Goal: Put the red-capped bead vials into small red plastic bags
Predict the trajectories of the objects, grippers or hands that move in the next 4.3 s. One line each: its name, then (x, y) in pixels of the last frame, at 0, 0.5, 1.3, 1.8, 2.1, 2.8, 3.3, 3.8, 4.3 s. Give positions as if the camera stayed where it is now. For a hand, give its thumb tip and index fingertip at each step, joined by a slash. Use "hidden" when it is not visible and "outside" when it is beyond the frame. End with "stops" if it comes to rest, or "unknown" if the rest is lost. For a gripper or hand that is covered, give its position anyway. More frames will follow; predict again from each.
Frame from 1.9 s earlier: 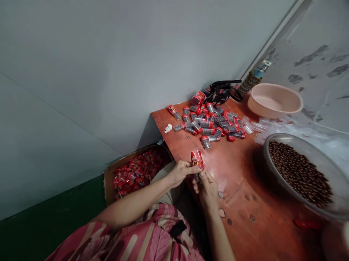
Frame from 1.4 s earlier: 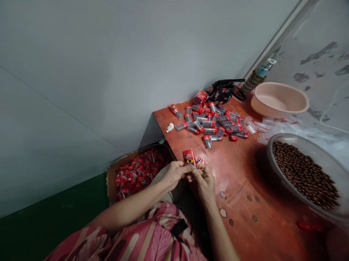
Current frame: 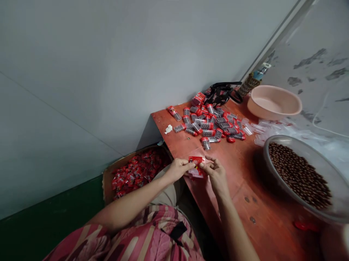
small red plastic bag: (196, 165) (184, 160) (192, 158) (196, 158) (197, 157) (197, 162) (195, 162) (194, 163) (189, 164)
red-capped bead vial: (206, 144) (205, 143) (195, 168) (197, 168) (198, 167) (197, 172) (196, 170) (194, 172) (190, 171)
left hand: (195, 164)/(191, 172) (186, 158)/(185, 162) (193, 154)/(193, 158) (201, 163)/(200, 167) (201, 164)/(199, 167) (202, 169)/(201, 176) (196, 166)/(196, 172) (198, 167)/(197, 174) (195, 169)/(194, 175)
right hand: (202, 163)/(205, 158) (204, 146)/(208, 144) (199, 175)/(195, 173) (201, 176)/(195, 176) (202, 175)/(198, 174) (202, 177)/(198, 179) (199, 178)/(198, 176) (198, 179)/(200, 178) (193, 176)/(195, 174)

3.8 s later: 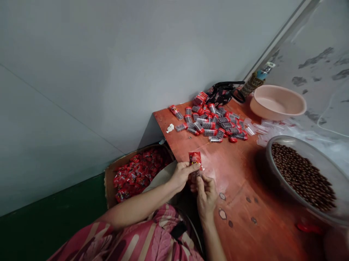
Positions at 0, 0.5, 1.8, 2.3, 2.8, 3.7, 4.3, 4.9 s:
small red plastic bag: hidden (199, 167) (202, 164) (191, 160) (189, 152) (194, 154) (199, 156) (202, 159)
red-capped bead vial: (220, 133) (220, 133) (220, 133) (222, 132) (207, 162) (205, 170) stops
left hand: (200, 166)/(199, 172) (197, 168)/(196, 174) (201, 165)/(202, 167) (192, 159)/(190, 163) (188, 149)/(187, 152) (192, 152)/(192, 154) (198, 155)/(199, 157) (206, 163)/(205, 166)
right hand: (200, 178)/(201, 176) (195, 174)/(197, 173) (207, 161)/(209, 157) (219, 129)/(226, 134) (208, 165)/(209, 162) (203, 174)/(207, 170) stops

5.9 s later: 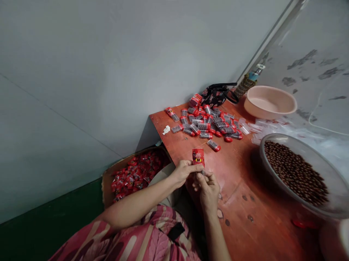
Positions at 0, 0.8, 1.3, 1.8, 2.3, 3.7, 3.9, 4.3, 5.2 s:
small red plastic bag: (198, 159) (202, 162) (197, 162) (198, 161) (202, 163) (203, 166) (207, 164) (199, 165) (180, 161)
red-capped bead vial: (199, 168) (202, 169) (197, 169) (198, 167) (202, 169) (203, 171) (206, 170) (198, 171) (182, 167)
left hand: (203, 166)/(202, 171) (200, 165)/(201, 173) (201, 168)/(201, 173) (193, 159)/(197, 169) (196, 166)/(198, 167) (197, 173)/(198, 176) (198, 180)/(200, 183) (200, 166)/(198, 172) (180, 166)/(182, 168)
right hand: (199, 174)/(201, 173) (201, 174)/(205, 173) (197, 175)/(202, 173) (199, 178)/(200, 173) (204, 178)/(204, 175) (202, 180)/(203, 179) (204, 180)/(205, 180) (199, 180)/(202, 177) (188, 172)/(191, 170)

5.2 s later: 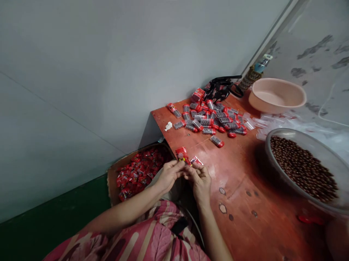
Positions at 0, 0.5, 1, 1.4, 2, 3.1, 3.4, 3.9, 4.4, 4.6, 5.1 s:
small red plastic bag: (196, 162) (196, 162) (196, 168) (195, 165) (187, 156) (191, 153) (194, 155) (197, 156) (198, 156) (197, 157) (184, 158)
red-capped bead vial: (217, 141) (217, 141) (217, 141) (217, 141) (215, 144) (196, 165) (196, 163) (197, 164) (198, 164) (198, 164) (187, 164)
left hand: (183, 162)/(184, 164) (195, 169)/(199, 163) (195, 166)/(200, 164) (197, 164)/(197, 169) (189, 154)/(188, 157) (192, 150)/(192, 153) (197, 154)/(197, 155) (200, 162)/(200, 163) (200, 160)/(200, 164) (199, 159)/(200, 163) (190, 165)/(191, 168)
right hand: (191, 168)/(194, 166) (206, 174)/(206, 174) (206, 167)/(209, 162) (202, 161)/(203, 154) (218, 151)/(209, 147) (195, 172)/(196, 169) (197, 171)/(197, 167) (199, 172)/(198, 168) (203, 170)/(203, 166) (202, 170)/(202, 166) (193, 162)/(193, 166)

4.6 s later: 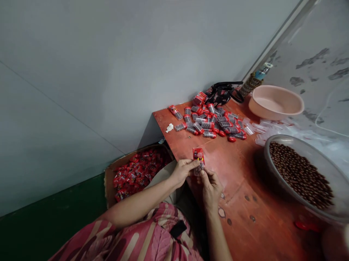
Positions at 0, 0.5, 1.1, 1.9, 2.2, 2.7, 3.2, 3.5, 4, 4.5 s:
small red plastic bag: (198, 159) (186, 160) hidden hidden hidden hidden hidden hidden hidden hidden
red-capped bead vial: (199, 167) (189, 166) hidden hidden hidden hidden hidden hidden hidden hidden
small red plastic bag: hidden hidden (196, 169) (193, 163) (185, 164) (171, 150) (183, 152) (188, 155) (193, 155) (193, 156)
red-capped bead vial: (181, 127) (181, 127) (181, 127) (181, 127) (181, 127) (189, 134) (189, 165) (192, 166) (194, 165) (195, 165)
left hand: (200, 162)/(201, 166) (192, 168)/(192, 170) (195, 172)/(199, 164) (194, 163)/(193, 170) (186, 161)/(184, 166) (171, 148)/(170, 151) (182, 150)/(182, 151) (188, 153)/(188, 154) (196, 160)/(196, 162) (197, 160)/(197, 165)
right hand: (203, 172)/(203, 169) (194, 164)/(194, 168) (207, 171)/(204, 172) (197, 159)/(197, 153) (182, 132)/(184, 131) (189, 137)/(191, 128) (189, 174)/(194, 166) (192, 174)/(197, 167) (195, 172)/(197, 168) (196, 171)/(199, 168)

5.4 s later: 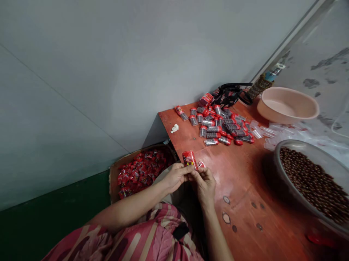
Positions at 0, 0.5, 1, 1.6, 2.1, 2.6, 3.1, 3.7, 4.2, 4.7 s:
small red plastic bag: (201, 165) (201, 165) (203, 170) (195, 163) (187, 156) (188, 152) (200, 158) (203, 158) (201, 159) (197, 159)
red-capped bead vial: (211, 142) (211, 142) (211, 142) (211, 142) (213, 141) (201, 167) (203, 169) (204, 169) (201, 168) (198, 167)
left hand: (194, 167)/(195, 169) (198, 173)/(199, 162) (200, 166)/(203, 163) (196, 161)/(200, 162) (191, 154)/(188, 159) (189, 149)/(189, 152) (201, 157)/(201, 160) (206, 165)/(204, 168) (204, 161)/(202, 165) (202, 161)/(201, 164)
right hand: (194, 172)/(198, 172) (205, 175)/(205, 174) (209, 171)/(212, 166) (198, 160)/(198, 153) (208, 139)/(216, 141) (201, 172)/(200, 170) (202, 173)/(201, 173) (201, 173)/(202, 174) (203, 174)/(204, 169) unknown

